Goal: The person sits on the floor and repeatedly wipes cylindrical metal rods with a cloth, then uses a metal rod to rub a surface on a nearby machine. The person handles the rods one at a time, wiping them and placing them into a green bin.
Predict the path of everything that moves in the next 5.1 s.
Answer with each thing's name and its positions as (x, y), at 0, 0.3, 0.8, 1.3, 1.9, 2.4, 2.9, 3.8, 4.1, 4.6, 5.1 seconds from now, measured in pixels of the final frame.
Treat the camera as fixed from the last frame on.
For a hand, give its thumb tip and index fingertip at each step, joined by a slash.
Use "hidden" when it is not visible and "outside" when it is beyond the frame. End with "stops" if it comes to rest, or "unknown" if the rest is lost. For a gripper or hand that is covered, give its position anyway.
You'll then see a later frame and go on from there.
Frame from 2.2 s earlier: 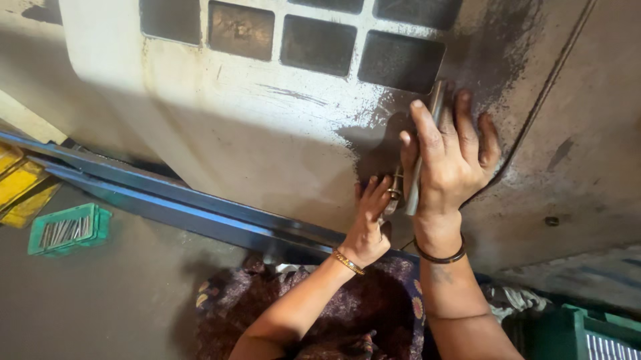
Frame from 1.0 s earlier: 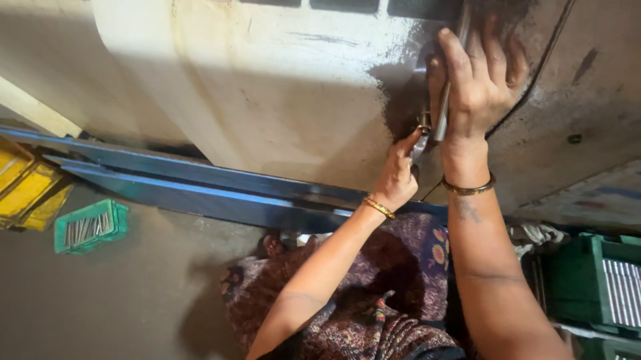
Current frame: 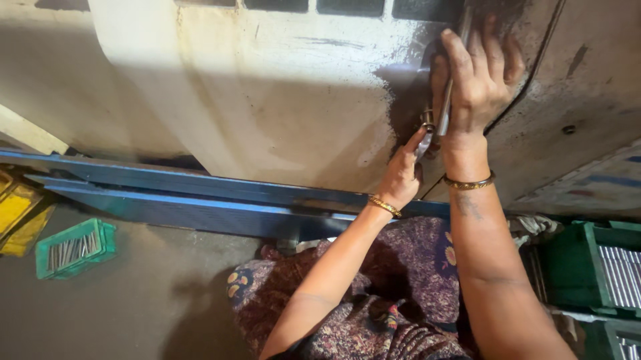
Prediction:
sliding machine door with handle: (295, 88) (288, 84) (256, 75) (220, 78) (203, 80) (196, 90) (189, 95) (183, 93) (184, 94) (183, 96) (185, 104)
plain metal rod: (453, 75) (451, 73) (417, 65) (382, 72) (458, 104) (419, 68) (397, 44) (407, 27) (399, 25) (389, 23) (389, 22)
metal rod with machined tip: hidden hidden hidden hidden hidden (384, 29) (385, 28) (390, 70) (432, 40) (382, 41) (381, 42)
left hand: (414, 155)/(422, 131) (409, 153)/(417, 128) (376, 152)/(376, 123) (329, 132)/(334, 115) (314, 142)/(312, 136) (303, 135)/(296, 138) (296, 140)/(288, 139) (292, 145)/(281, 141) (292, 145)/(280, 140) (289, 145)/(277, 140) (290, 144)/(282, 140)
right hand: (446, 52)/(448, 29) (443, 48)/(449, 26) (405, 47)/(411, 24) (361, 67)/(380, 24) (434, 89)/(420, 88) (424, 40)/(409, 40) (392, 24)/(383, 20) (426, 10)/(387, 23) (425, 22)/(423, 29) (365, 35)/(406, 17) (365, 34)/(407, 15)

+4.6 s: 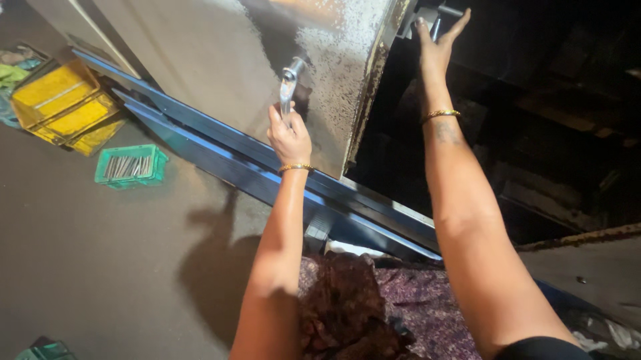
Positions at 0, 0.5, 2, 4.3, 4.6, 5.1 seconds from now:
sliding machine door with handle: (215, 45) (215, 54) (218, 49) (290, 82) (308, 79) (342, 63)
metal rod with machined tip: (436, 29) (435, 32) (437, 34) hidden outside outside
left hand: (292, 111)/(282, 103) (294, 110)/(287, 104) (295, 109)/(290, 101) (370, 136)/(372, 133) (395, 149)/(397, 150) (439, 167)/(441, 165)
right hand: (419, 21)/(474, 8) (420, 22)/(476, 7) (420, 26)/(479, 8) outside outside outside

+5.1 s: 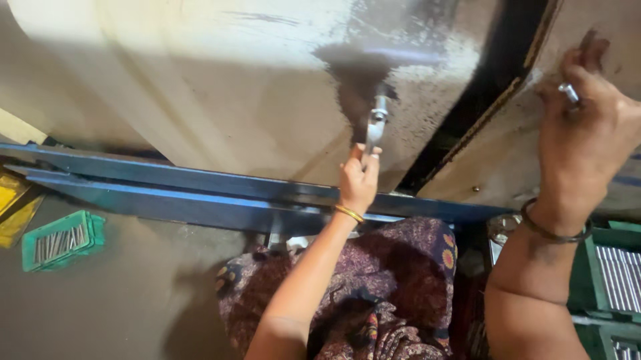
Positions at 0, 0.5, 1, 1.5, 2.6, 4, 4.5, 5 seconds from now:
sliding machine door with handle: (255, 80) (273, 81) (277, 87) (276, 93) (294, 140) stops
metal rod with machined tip: (569, 94) (546, 93) (503, 130) hidden (399, 235) (403, 254) (453, 246) (502, 316)
left hand: (375, 155)/(376, 152) (391, 162)/(393, 158) (397, 158)/(399, 153) (396, 157)/(398, 154) (407, 255)/(392, 234) (404, 247)/(400, 246) (437, 273)/(445, 248) (454, 292)/(466, 281)
right hand: (555, 105)/(565, 82) (530, 96)/(544, 67) (513, 123)/(505, 98) (556, 194)/(549, 173) (387, 237)/(386, 229) (393, 248)/(390, 243) (445, 250)/(444, 242) (487, 332)/(503, 309)

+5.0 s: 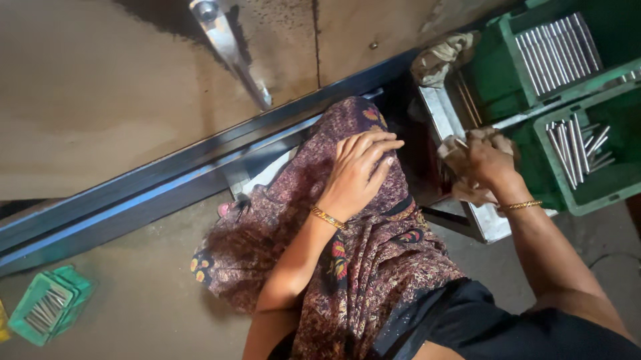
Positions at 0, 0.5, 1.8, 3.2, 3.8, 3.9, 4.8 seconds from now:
metal rod with machined tip: (463, 144) hidden (493, 125) (387, 146) (357, 172) stops
brown wiping cloth: (473, 165) (485, 183) (463, 111) stops
black snap gauge: hidden hidden hidden (353, 162) (340, 164) (339, 163) (332, 163)
left hand: (391, 162)/(398, 144) (390, 165)/(398, 150) (404, 174)/(415, 160) (335, 146)/(348, 150) (332, 146)/(343, 158) (332, 147)/(343, 159) (320, 142)/(333, 153)
right hand: (454, 165)/(462, 137) (483, 181)/(487, 164) (486, 140)/(496, 138) (385, 158)/(385, 146) (361, 179)/(360, 166) stops

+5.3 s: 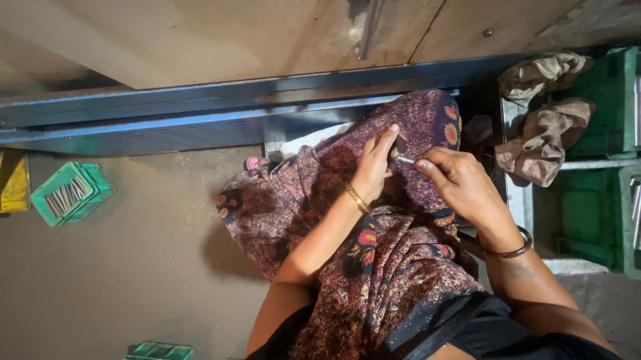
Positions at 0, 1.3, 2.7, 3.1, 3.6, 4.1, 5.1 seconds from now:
black snap gauge: (396, 151) (397, 153) (404, 163) (390, 151) (391, 151) (391, 152) (382, 146)
left hand: (393, 128)/(401, 143) (390, 129)/(395, 148) (393, 137)/(396, 144) (379, 121)/(390, 138) (384, 122)/(392, 140) (386, 124)/(393, 145) (370, 118)/(380, 136)
right hand: (420, 164)/(422, 163) (414, 165)/(415, 167) (416, 167)/(407, 164) (409, 161)/(410, 164) (411, 162)/(405, 161) (412, 164)/(411, 176) (402, 164)/(405, 147)

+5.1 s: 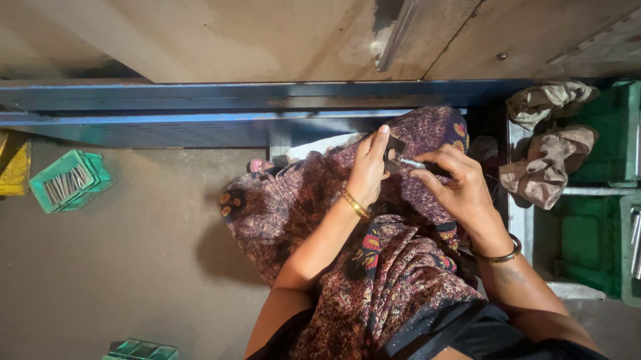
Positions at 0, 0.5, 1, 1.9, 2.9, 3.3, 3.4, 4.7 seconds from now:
metal rod with machined tip: (413, 164) (411, 165) (411, 165) (412, 168) (486, 150) (507, 146) (508, 144) (505, 140)
black snap gauge: (394, 155) (394, 155) (394, 155) (392, 154) (444, 150) (452, 156) stops
left hand: (384, 127)/(392, 145) (384, 127)/(392, 146) (385, 128)/(394, 145) (382, 127)/(390, 144) (432, 152)/(433, 144) (437, 162)/(438, 155) stops
right hand: (414, 174)/(418, 158) (413, 175)/(417, 159) (413, 175)/(415, 162) (420, 175)/(418, 166) (467, 159)/(476, 152) (477, 153)/(494, 147) (479, 151)/(496, 146) (477, 145)/(493, 142)

